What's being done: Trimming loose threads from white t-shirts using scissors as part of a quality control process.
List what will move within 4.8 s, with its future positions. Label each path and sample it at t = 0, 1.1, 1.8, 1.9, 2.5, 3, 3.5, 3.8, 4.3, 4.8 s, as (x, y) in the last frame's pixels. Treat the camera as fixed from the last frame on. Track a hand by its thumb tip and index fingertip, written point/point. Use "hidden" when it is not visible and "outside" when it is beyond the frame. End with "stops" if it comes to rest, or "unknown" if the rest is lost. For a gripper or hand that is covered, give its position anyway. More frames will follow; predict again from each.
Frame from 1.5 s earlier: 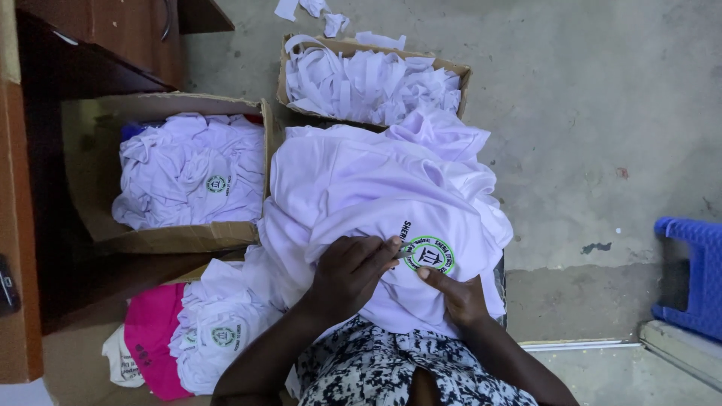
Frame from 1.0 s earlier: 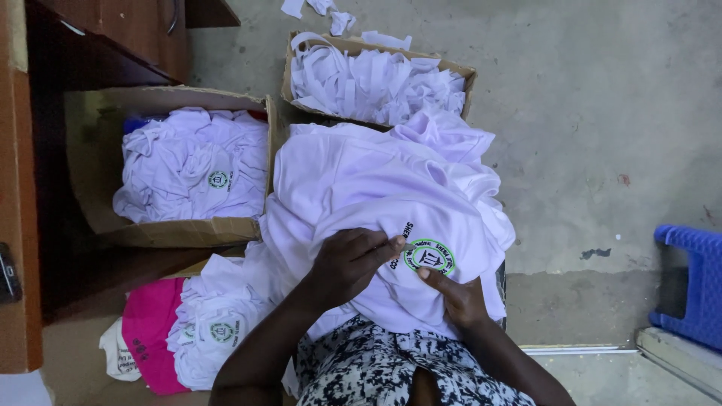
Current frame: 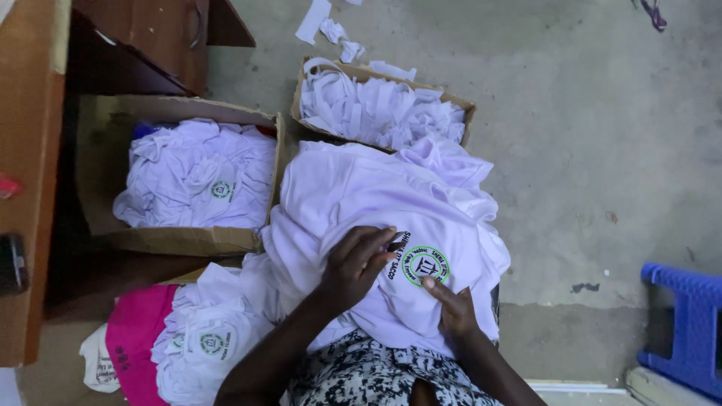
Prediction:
small metal thread snips: (395, 245) hidden (398, 264) (398, 264) (398, 267) (403, 267) (404, 264) (404, 266) (402, 276) (401, 275)
white t-shirt with green logo: (378, 239) (401, 259) (391, 249) stops
left hand: (394, 255)/(395, 233) (382, 273)/(391, 250) (402, 282)/(403, 243) (400, 278)/(404, 245) (396, 273)/(403, 254) (397, 272)/(406, 259) (397, 272)/(403, 259) (395, 270)/(404, 262) (397, 284)/(403, 267) (396, 285)/(403, 264)
right hand: (422, 283)/(417, 253) (434, 298)/(424, 253) (439, 262)/(433, 236) (439, 261)/(430, 237) (441, 265)/(428, 243) (442, 268)/(427, 245) (441, 268)/(426, 246) (441, 269)/(425, 247) (445, 270)/(434, 247) (446, 280)/(444, 260)

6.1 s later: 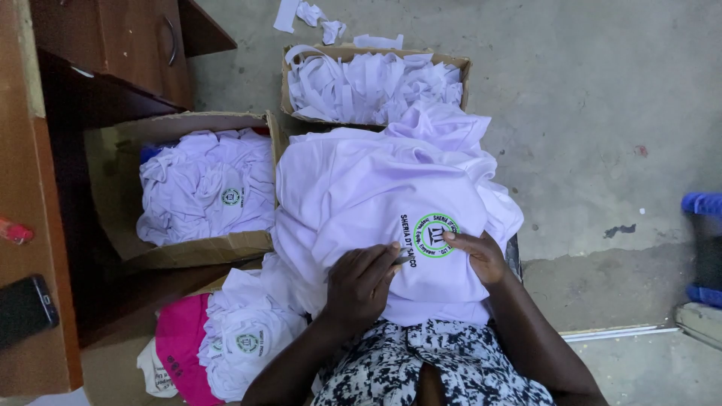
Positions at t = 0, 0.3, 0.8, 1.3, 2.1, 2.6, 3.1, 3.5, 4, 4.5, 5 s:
small metal thread snips: (402, 256) (401, 255) (405, 255) (404, 252) hidden hidden hidden hidden (136, 215) hidden hidden
white t-shirt with green logo: (382, 227) (383, 227) (385, 229) (385, 229) (386, 231) (380, 201) stops
white t-shirt with green logo: (212, 189) (212, 189) (212, 189) (212, 189) (212, 189) (212, 189) (212, 189) (212, 189) (146, 186) (304, 246) (349, 242)
left hand: (394, 265)/(398, 246) (392, 265)/(397, 246) (391, 264)/(400, 251) (393, 259)/(401, 246) (354, 228)/(353, 198) (391, 273)/(413, 250) (303, 234)/(336, 222) (221, 198)/(208, 191) (151, 203)/(159, 197) (388, 333)/(402, 338) (272, 279)/(295, 280)
right hand: (452, 259)/(449, 238) (449, 257)/(446, 236) (447, 240)/(436, 218) (450, 238)/(439, 220) (441, 252)/(433, 217) (465, 264)/(474, 266) (376, 221)/(366, 181) (377, 203)/(375, 175) (352, 187)/(348, 180) (364, 224)/(345, 211) (426, 282)/(447, 238)

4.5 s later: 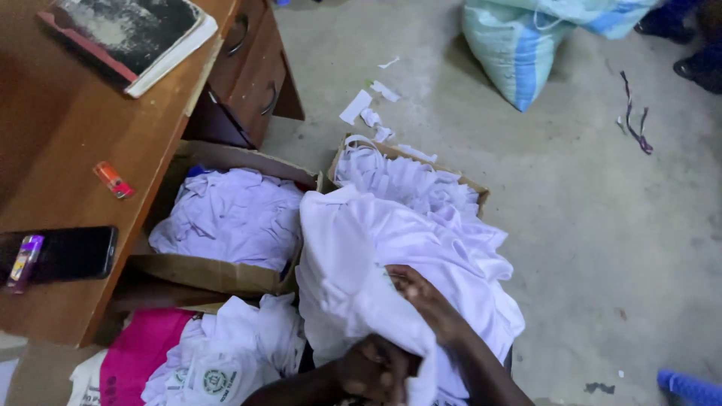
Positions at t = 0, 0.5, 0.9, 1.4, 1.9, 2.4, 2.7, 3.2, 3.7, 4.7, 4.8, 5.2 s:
small metal thread snips: hidden hidden hidden hidden (315, 331) (392, 303) (418, 294) (418, 301) (417, 302) (426, 302) stops
white t-shirt with green logo: (359, 282) (410, 285) (405, 286) (398, 292) (439, 295) (411, 278) stops
left hand: (420, 379)/(429, 389) (346, 293)/(359, 302) (391, 314)/(393, 298) (376, 304)/(386, 296) (363, 303)/(373, 295) (435, 306)/(445, 290) (424, 307)/(420, 275) (405, 304)/(421, 296) (404, 305)/(422, 297) (424, 306)/(423, 299) stops
right hand: (413, 280)/(393, 267) (464, 339)/(484, 310) (477, 303)/(474, 284) (438, 329)/(439, 322) (529, 365)/(511, 330) (468, 304)/(472, 281) (458, 299)/(450, 290) (468, 306)/(466, 299) (467, 310)/(463, 304) stops

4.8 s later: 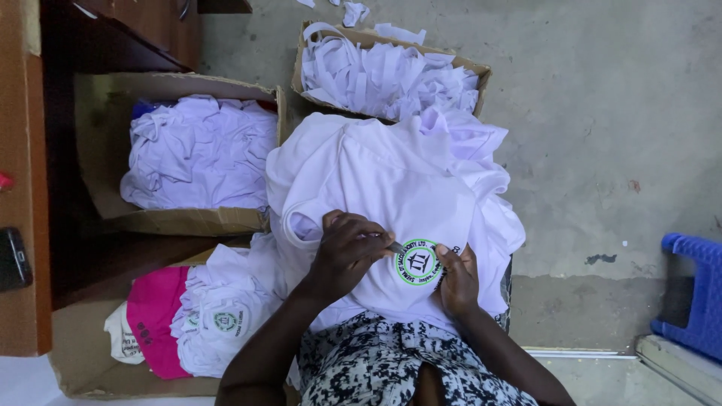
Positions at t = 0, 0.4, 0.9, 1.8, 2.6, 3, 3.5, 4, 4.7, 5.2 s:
small metal thread snips: (393, 246) (394, 246) (403, 243) (401, 242) (405, 240) (394, 256) (417, 270) stops
left hand: (392, 251)/(391, 244) (394, 249)/(393, 245) (400, 253)/(402, 237) (401, 248)/(397, 243) (402, 246)/(403, 241) (398, 270)/(391, 247) (424, 282)/(411, 261) (424, 279)/(413, 260) stops
right hand: (442, 245)/(435, 239) (444, 247)/(436, 238) (436, 246)/(430, 247) (433, 243)/(429, 246) (430, 245)/(426, 254) (431, 254)/(426, 242) (438, 255)/(432, 239) (437, 257)/(433, 239) (436, 254)/(429, 241) (437, 265)/(434, 251)

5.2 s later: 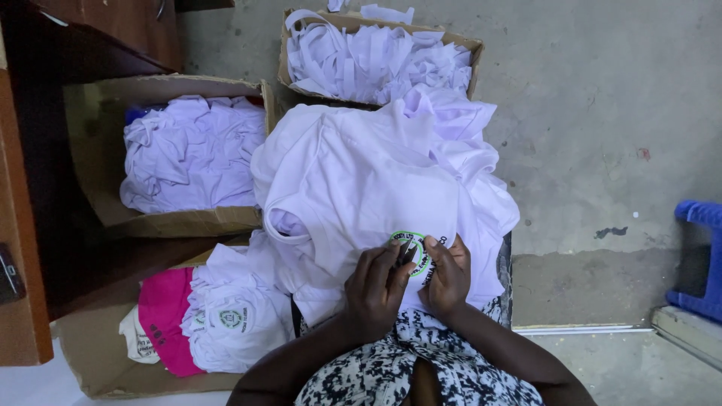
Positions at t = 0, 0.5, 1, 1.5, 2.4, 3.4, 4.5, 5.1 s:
small metal thread snips: (405, 254) (409, 254) (410, 254) (411, 254) (409, 249) (413, 247) (416, 242) (420, 249)
left hand: (413, 263)/(398, 247) (417, 264)/(400, 247) (417, 264)/(402, 246) (417, 263)/(402, 248) (415, 259)/(402, 244) (418, 257)/(413, 235) (419, 253)/(417, 235) (423, 264)/(423, 239)
right hand: (432, 250)/(427, 235) (430, 237)/(426, 222) (430, 238)/(421, 230) (429, 237)/(422, 235) (431, 238)/(424, 225) (439, 219)/(431, 231) (440, 232)/(436, 238) (448, 225)/(428, 240)

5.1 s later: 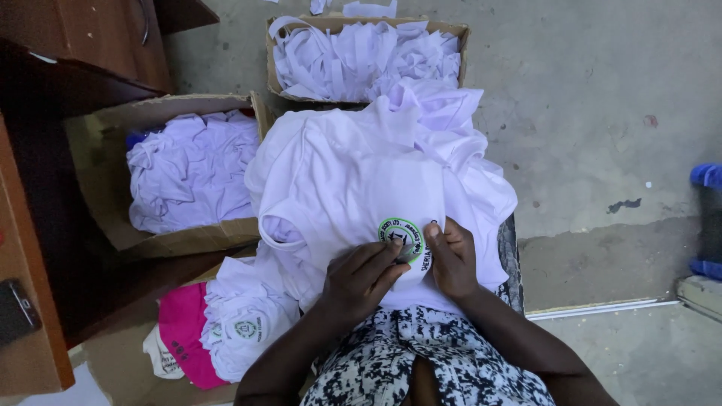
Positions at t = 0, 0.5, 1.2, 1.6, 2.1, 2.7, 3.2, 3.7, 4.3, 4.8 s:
left hand: (408, 264)/(404, 240) (407, 264)/(406, 240) (399, 260)/(410, 244) (407, 259)/(409, 239) (396, 259)/(398, 235) (397, 265)/(403, 249) (405, 265)/(407, 246) (403, 267)/(405, 245) (403, 262)/(409, 245) (393, 268)/(399, 249)
right hand: (431, 222)/(413, 239) (428, 227)/(417, 248) (428, 219)/(421, 248) (432, 224)/(424, 252) (431, 218)/(418, 243) (426, 220)/(417, 252) (428, 223)/(423, 255) (431, 224)/(423, 257) (431, 227)/(426, 261) (433, 224)/(424, 254)

